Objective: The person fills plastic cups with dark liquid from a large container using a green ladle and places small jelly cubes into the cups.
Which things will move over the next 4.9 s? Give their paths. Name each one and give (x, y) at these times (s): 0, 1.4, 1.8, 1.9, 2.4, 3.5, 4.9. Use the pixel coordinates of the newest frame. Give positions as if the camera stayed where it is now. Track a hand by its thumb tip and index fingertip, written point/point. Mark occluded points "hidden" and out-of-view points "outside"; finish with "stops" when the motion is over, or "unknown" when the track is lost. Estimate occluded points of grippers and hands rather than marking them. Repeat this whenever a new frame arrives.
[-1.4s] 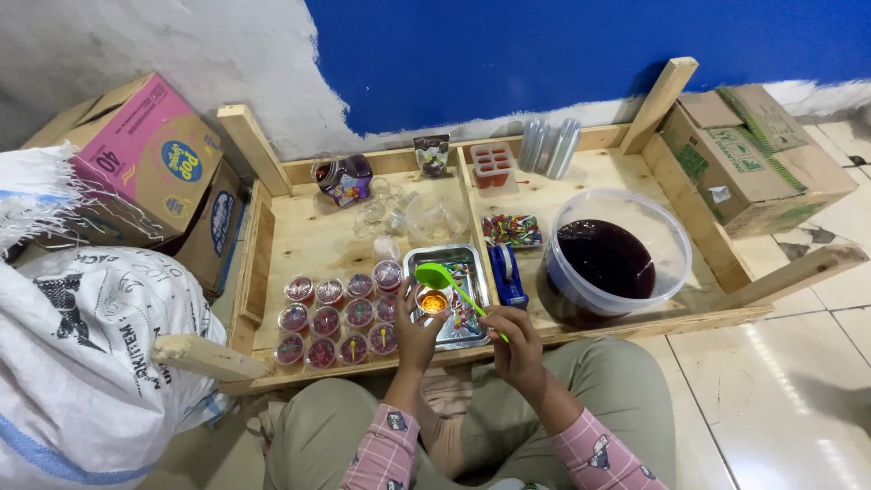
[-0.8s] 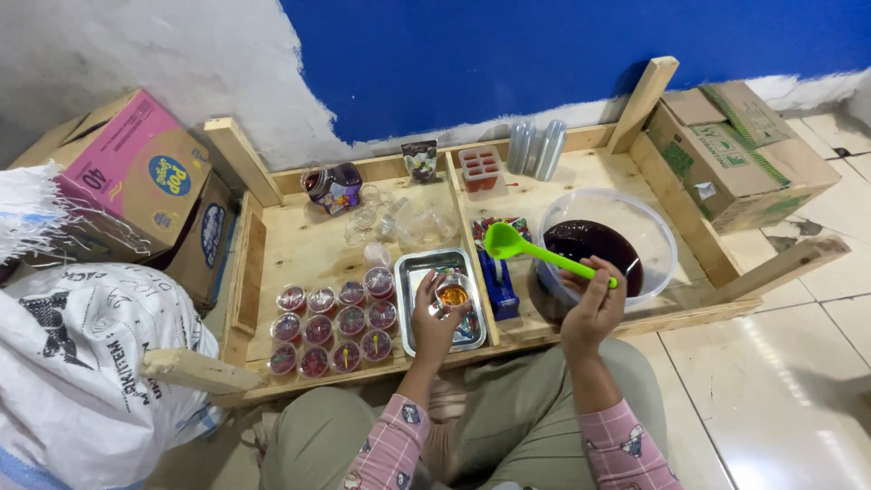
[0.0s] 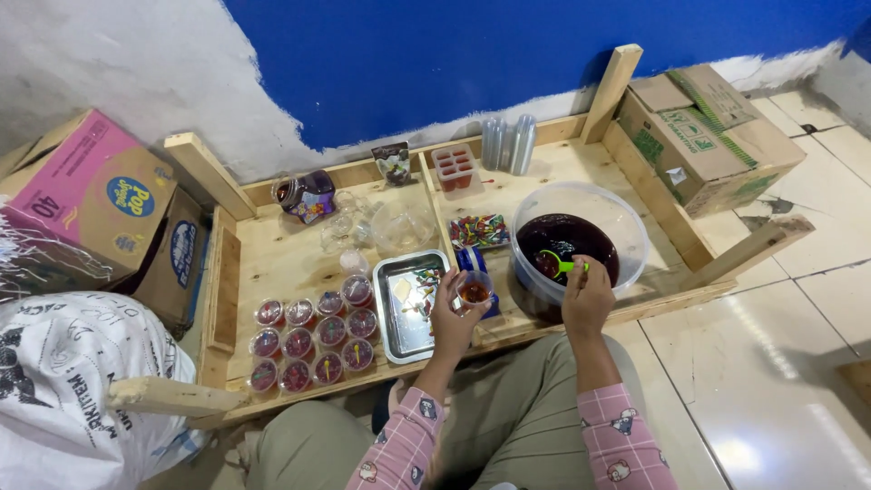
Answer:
green plastic ladle: (562, 267) (480, 277) (431, 299) (423, 300) (408, 296) (576, 237) (547, 252)
small clear plastic cup: (472, 290) (408, 307) (396, 309) (395, 307) (394, 306) (445, 291) (419, 302)
left hand: (490, 306)/(453, 269) (428, 318)/(385, 287) (415, 319)/(371, 288) (414, 319)/(369, 289) (414, 317)/(369, 289) (463, 305)/(422, 272) (437, 315)/(396, 282)
right hand: (580, 259)/(573, 259) (543, 283)/(522, 282) (487, 307)/(470, 306) (473, 317)/(460, 314) (448, 342)/(438, 333) (606, 258)/(598, 252) (621, 260)/(598, 257)

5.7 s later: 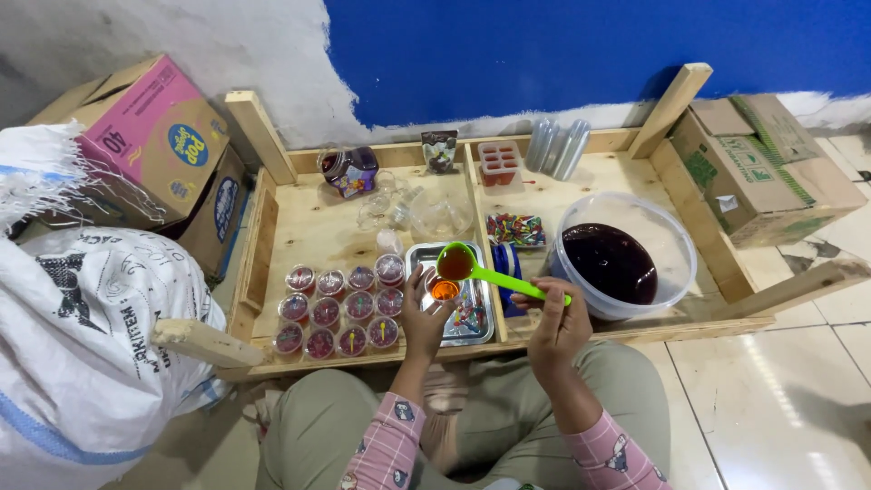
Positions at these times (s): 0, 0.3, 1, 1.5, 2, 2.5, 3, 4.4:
green plastic ladle: (499, 278) (496, 275) (497, 269) (506, 271) (616, 249) (640, 239) (474, 259) (440, 271)
left hand: (459, 303)/(420, 266) (457, 303)/(418, 266) (460, 303)/(419, 267) (459, 305)/(418, 268) (461, 305)/(421, 268) (456, 304)/(420, 268) (444, 309)/(413, 271) (439, 311)/(421, 276)
right hand: (566, 289)/(541, 289) (556, 295)/(535, 291) (553, 306)/(534, 298) (579, 286)/(555, 283) (682, 276)/(662, 267) (642, 265)/(633, 257) (517, 268)/(505, 267) (453, 302)/(449, 296)

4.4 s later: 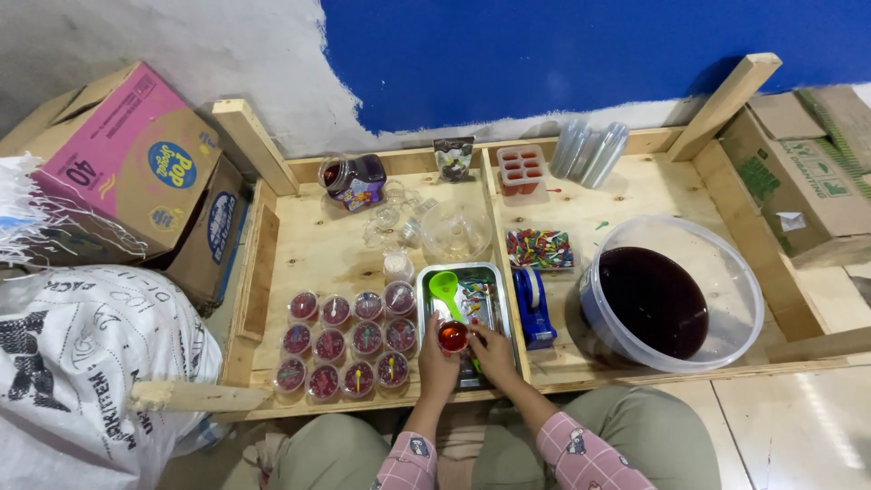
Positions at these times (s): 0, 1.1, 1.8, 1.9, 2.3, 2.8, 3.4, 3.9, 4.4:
left hand: (455, 349)/(435, 311) (466, 356)/(441, 311) (462, 318)/(444, 279) (464, 303)/(452, 267) (472, 276)/(469, 248) (464, 281)/(457, 253) (440, 334)/(436, 327) (439, 343)/(431, 323) (439, 342)/(436, 328)
right hand: (470, 337)/(466, 329) (468, 339)/(463, 327) (476, 301)/(474, 292) (480, 287)/(478, 277) (471, 249)/(475, 244) (473, 255)/(478, 251) (460, 325)/(459, 315) (465, 333)/(466, 321) (461, 334)/(458, 320)

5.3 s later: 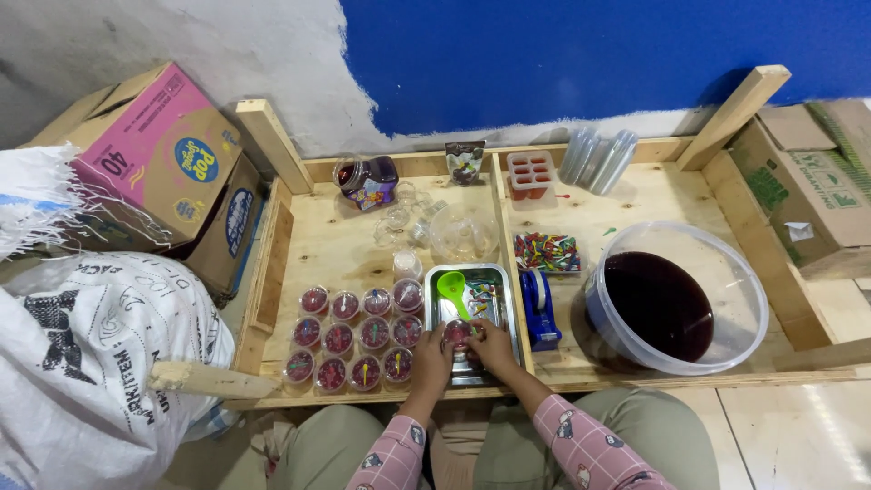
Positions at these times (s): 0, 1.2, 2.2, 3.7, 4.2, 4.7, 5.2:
small clear plastic cup: (457, 336) (467, 343) (471, 351) (472, 363) (472, 363) (476, 371) (477, 371)
clear plastic cup lid: (457, 332) (468, 341) (472, 351) (474, 364) (473, 364) (478, 371) (479, 371)
left hand: (452, 346)/(444, 325) (457, 351)/(448, 334) (463, 356)/(453, 337) (460, 350)/(465, 349) (458, 344)/(459, 346) (469, 354)/(470, 354) (469, 353)/(469, 354)
right hand: (465, 342)/(468, 327) (482, 345)/(485, 334) (486, 341)/(486, 354) (489, 344)/(478, 350) (483, 341)/(482, 350) stops

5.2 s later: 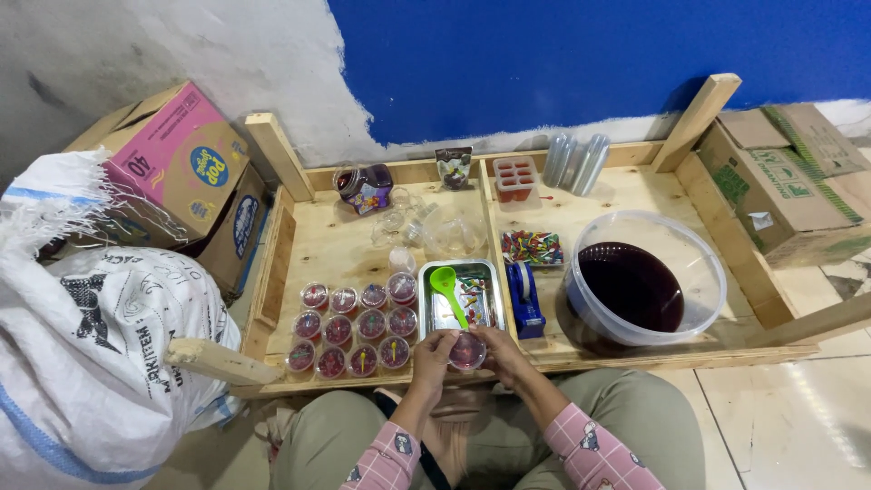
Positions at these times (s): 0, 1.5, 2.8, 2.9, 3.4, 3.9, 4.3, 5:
small clear plastic cup: (467, 353) (459, 343) (464, 331) (466, 333) (475, 340) (476, 341) stops
clear plastic cup lid: (467, 350) (459, 340) (464, 327) (466, 329) (475, 338) (476, 338) stops
left hand: (457, 332)/(457, 334) (442, 324)/(443, 329) (468, 340)/(448, 320) (472, 344)/(453, 321) (478, 353)/(462, 326) stops
right hand: (469, 323)/(470, 333) (469, 329)/(469, 333) (473, 322)/(474, 327) (478, 312)/(473, 324) (484, 305)/(473, 328) (484, 308)/(477, 328) stops

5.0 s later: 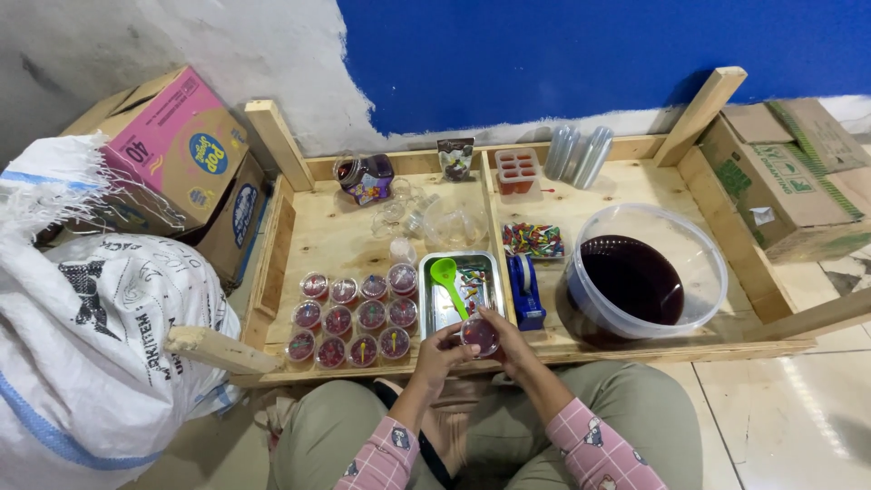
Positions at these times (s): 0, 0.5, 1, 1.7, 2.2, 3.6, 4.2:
small clear plastic cup: (478, 339) (474, 341) (468, 348) (460, 345) (464, 327) (457, 327) (453, 333)
clear plastic cup lid: (478, 336) (474, 338) (468, 345) (460, 342) (464, 322) (457, 323) (454, 329)
left hand: (481, 349)/(467, 324) (470, 331)/(467, 324) (461, 318)/(457, 341) (449, 314)/(447, 336) (447, 310)/(454, 312) (454, 330)/(445, 315) (448, 334)/(438, 318)
right hand: (479, 303)/(475, 315) (474, 311)/(474, 318) (468, 322)/(468, 328) (461, 316)/(459, 331) (477, 301)/(470, 317) (464, 317)/(466, 306) (458, 329)/(459, 319)

